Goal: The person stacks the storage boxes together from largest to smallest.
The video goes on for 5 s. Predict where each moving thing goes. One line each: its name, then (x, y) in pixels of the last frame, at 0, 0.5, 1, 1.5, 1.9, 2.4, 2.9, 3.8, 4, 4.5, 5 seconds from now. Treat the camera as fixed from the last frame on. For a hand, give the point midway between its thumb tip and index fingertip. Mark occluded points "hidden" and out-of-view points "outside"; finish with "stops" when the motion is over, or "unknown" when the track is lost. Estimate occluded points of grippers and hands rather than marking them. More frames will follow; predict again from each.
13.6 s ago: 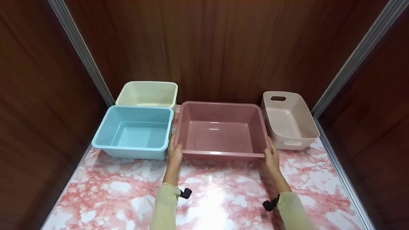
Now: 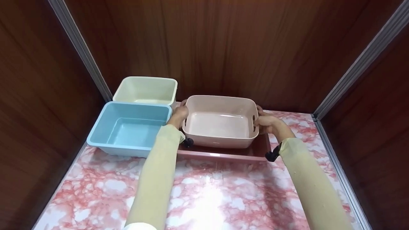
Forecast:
light blue plastic tub: (132, 129) (132, 129) (132, 129) (132, 129) (132, 129) (132, 129) (132, 129) (132, 132) (133, 135) (134, 142) (133, 146)
left hand: (188, 106) (190, 108) (190, 111) (192, 111) (191, 110) (194, 111) (182, 131) (167, 148) (168, 151) (171, 158) (171, 161)
right hand: (257, 117) (255, 119) (255, 123) (251, 122) (253, 126) (259, 121) (261, 141) (268, 146) stops

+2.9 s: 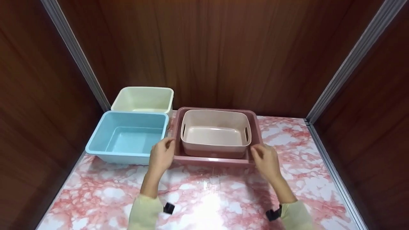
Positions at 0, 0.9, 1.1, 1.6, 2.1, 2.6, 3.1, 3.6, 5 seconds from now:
light blue plastic tub: (129, 137) (130, 139) (131, 142) (132, 149) stops
left hand: (178, 137) (164, 154) (165, 157) (168, 163) (168, 166) (169, 165) (158, 157) (127, 146) (103, 139)
right hand: (255, 145) (262, 149) (262, 150) (262, 149) (262, 150) (262, 150) (261, 153) (240, 154) (175, 146)

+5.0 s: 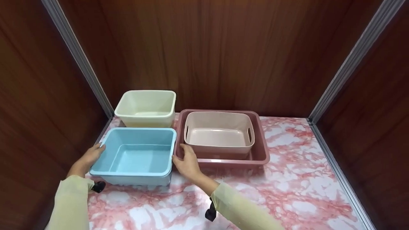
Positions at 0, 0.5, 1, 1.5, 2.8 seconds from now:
light blue plastic tub: (135, 155) (134, 155) (134, 155) (126, 147) (197, 114)
left hand: (107, 142) (107, 144) (106, 144) (97, 133) (164, 98)
right hand: (179, 148) (172, 149) (173, 149) (170, 141) (244, 109)

